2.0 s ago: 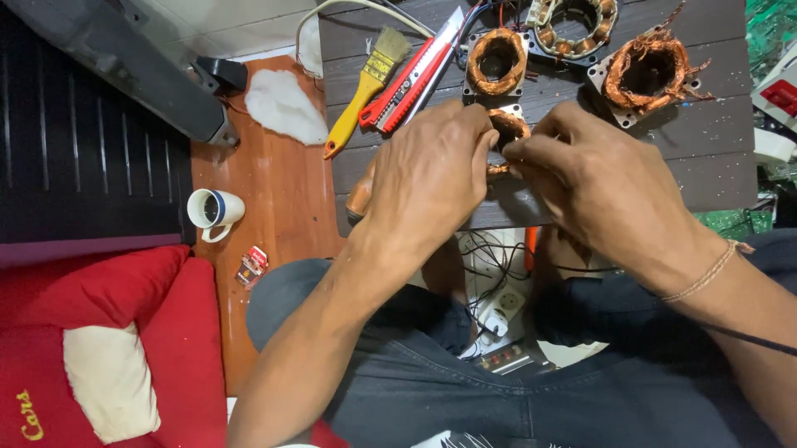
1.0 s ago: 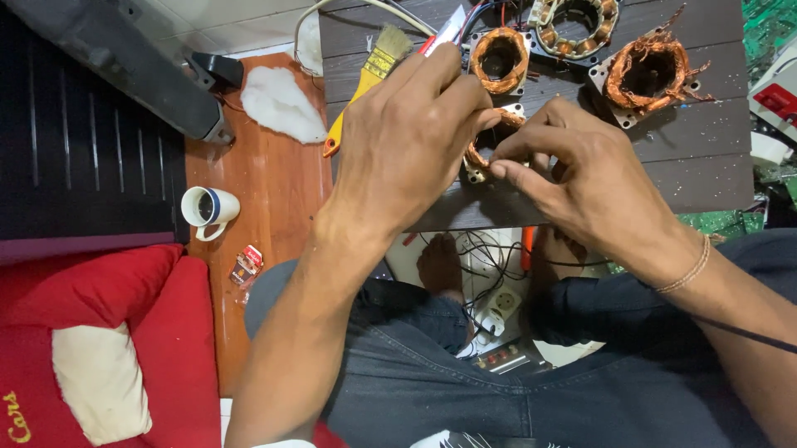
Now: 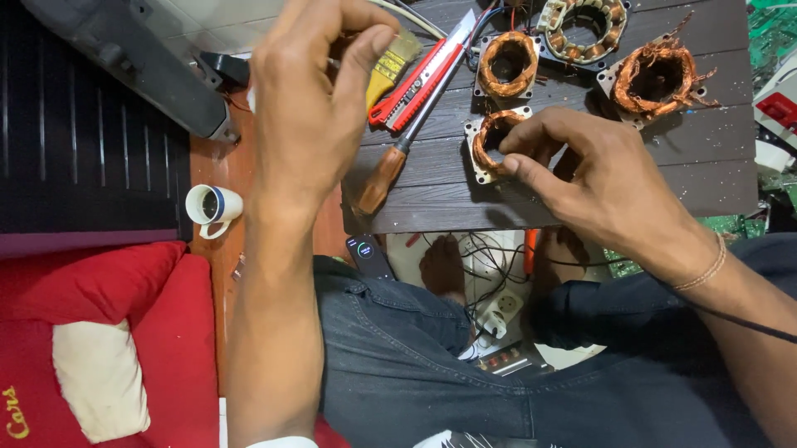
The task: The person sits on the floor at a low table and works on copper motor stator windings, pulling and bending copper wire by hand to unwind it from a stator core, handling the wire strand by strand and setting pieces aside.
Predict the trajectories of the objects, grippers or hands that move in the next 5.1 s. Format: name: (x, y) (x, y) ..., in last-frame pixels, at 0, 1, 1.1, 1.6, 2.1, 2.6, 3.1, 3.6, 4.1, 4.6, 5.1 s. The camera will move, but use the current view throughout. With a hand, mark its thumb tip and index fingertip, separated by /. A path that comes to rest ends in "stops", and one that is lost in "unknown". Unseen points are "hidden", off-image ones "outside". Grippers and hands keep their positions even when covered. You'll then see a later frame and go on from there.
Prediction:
small square stator with copper windings: (499, 144) (505, 145) (505, 145) (505, 145) (511, 143) (517, 142) (514, 146) (525, 151) (533, 158) stops
thin copper wire strand: (455, 106) (526, 113) (534, 114) (542, 79) (581, 52) (589, 59) (619, 42) (648, 24) (678, 5) (651, 53) outside
left hand: (382, 25)/(388, 32) (406, 95)/(404, 82) (364, 128)/(383, 104) (309, 64)/(313, 34) (573, 77)/(584, 78) (524, 160)/(512, 164) (505, 152)/(488, 152) (527, 131)/(513, 134) (546, 85)/(572, 108) (627, 55)/(647, 64) (567, 7)/(592, 52)
right hand: (505, 164)/(507, 154) (536, 109)/(539, 116) (547, 105)/(551, 111) (560, 93)/(557, 104) (569, 84)/(572, 82) (608, 57)/(600, 68) outside/(670, 10) (686, 5)/outside outside (688, 21)/(698, 19) outside

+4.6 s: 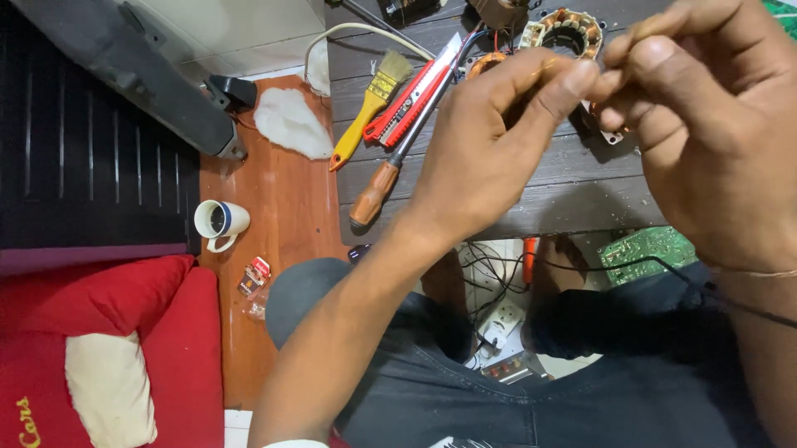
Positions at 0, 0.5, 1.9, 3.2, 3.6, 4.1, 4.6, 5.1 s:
thin copper wire strand: (610, 71) (641, 20) (651, 17) (545, 99) (550, 102) (557, 93) (547, 98) (542, 99)
left hand: (581, 74)/(606, 80) (522, 35)/(553, 71) (538, 76)/(531, 88) (513, 119)/(499, 149) (526, 105)/(514, 141) (531, 99)/(524, 109) (534, 103)/(532, 120) (536, 110)/(534, 105)
right hand: (645, 42)/(654, 39) (724, 15)/(709, 21) (609, 55)/(612, 32) (561, 100)/(551, 78) (576, 69)/(577, 103) (572, 76)/(572, 102) (549, 89)/(564, 105) (541, 105)/(560, 100)

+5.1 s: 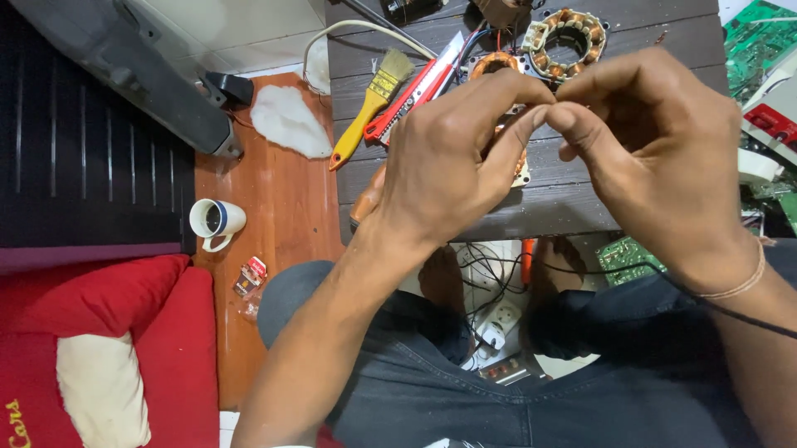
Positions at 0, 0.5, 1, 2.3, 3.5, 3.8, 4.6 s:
small square stator with copper windings: (516, 165) (516, 165) (516, 165) (498, 157) (499, 155) (507, 156) (500, 158)
thin copper wire strand: (552, 100) (565, 109) (537, 109) (501, 159) hidden hidden (506, 207)
left hand: (546, 110)/(543, 105) (522, 103)/(550, 110) (531, 112)/(524, 113) (491, 156)/(477, 152) (484, 151)/(469, 158) (495, 160)/(489, 160) (500, 150)/(490, 137)
right hand: (549, 105)/(569, 101) (565, 102)/(564, 140) (537, 110)/(546, 115) (506, 173)/(513, 155) (533, 177)/(537, 168) (532, 178)/(537, 170) (506, 252)/(518, 252)

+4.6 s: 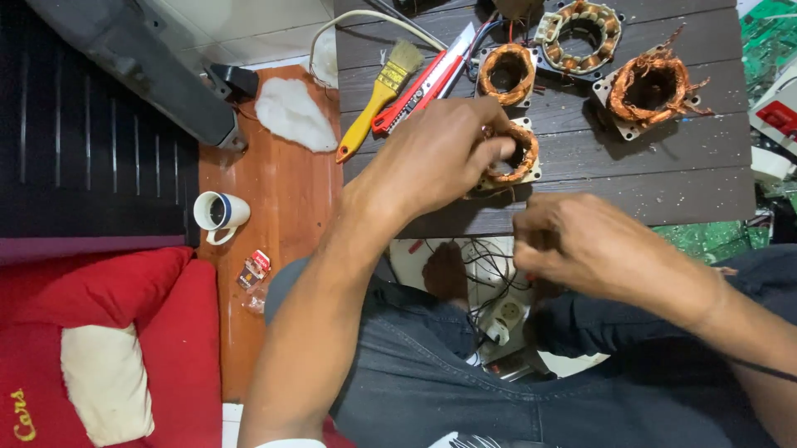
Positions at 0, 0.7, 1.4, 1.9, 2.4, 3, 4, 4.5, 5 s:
thin copper wire strand: (513, 205) (593, 234) hidden hidden hidden hidden (557, 112) hidden hidden
left hand: (509, 148)/(498, 134) (496, 134)/(503, 119) (508, 205)/(505, 182) (516, 185)/(496, 190) (538, 181)/(528, 163) (649, 160)/(688, 81) (537, 108)/(518, 119) (486, 144)/(476, 152) (487, 151)/(490, 151)
right hand: (512, 252)/(524, 252) (615, 244)/(642, 278) outside (784, 103)/(770, 140) (792, 45)/(738, 58) (671, 136)/(649, 83) (587, 111)/(581, 115) (565, 179)/(562, 165) (561, 182)/(559, 164)

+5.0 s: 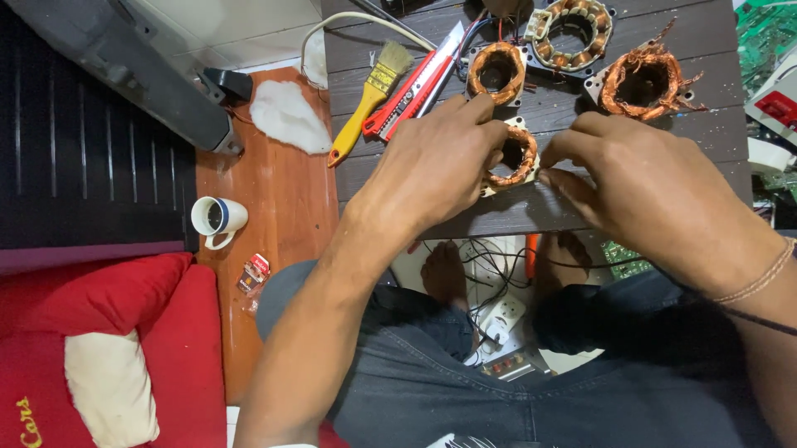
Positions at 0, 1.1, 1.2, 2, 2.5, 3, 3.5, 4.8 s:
thin copper wire strand: hidden hidden hidden (524, 137) (546, 134) (523, 128) (547, 132) hidden
left hand: (481, 151)/(484, 151) (481, 155)/(479, 158) (483, 153)/(480, 157) (515, 139)/(497, 140) (529, 136)/(521, 140) (512, 134)/(495, 141) (517, 109)/(520, 124) (507, 137)/(485, 146)
right hand: (557, 181)/(555, 162) (544, 181)/(546, 168) (543, 174)/(550, 167) (543, 146)/(542, 145) (552, 124)/(572, 176) (532, 142)/(544, 111) (566, 126)/(563, 144) (561, 152)/(574, 162)

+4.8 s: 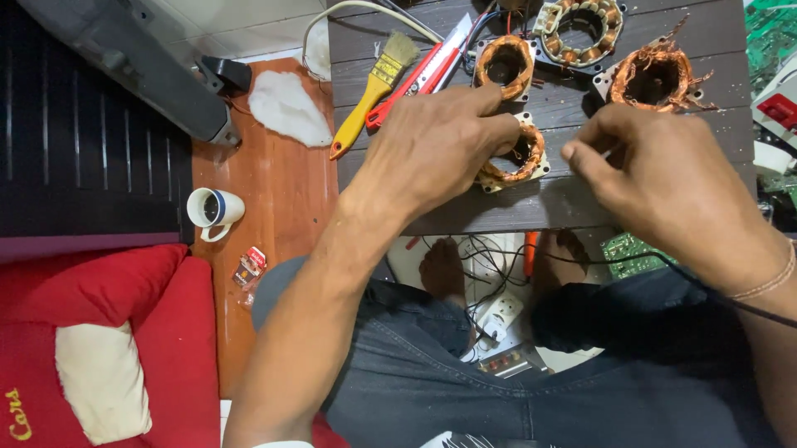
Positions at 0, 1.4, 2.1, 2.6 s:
left hand: (514, 134)/(491, 142) (505, 178)/(496, 165) (485, 119)/(466, 130) (498, 166)/(493, 179)
right hand: (567, 150)/(580, 160) (519, 186)/(529, 210) (669, 171)/(662, 195) outside

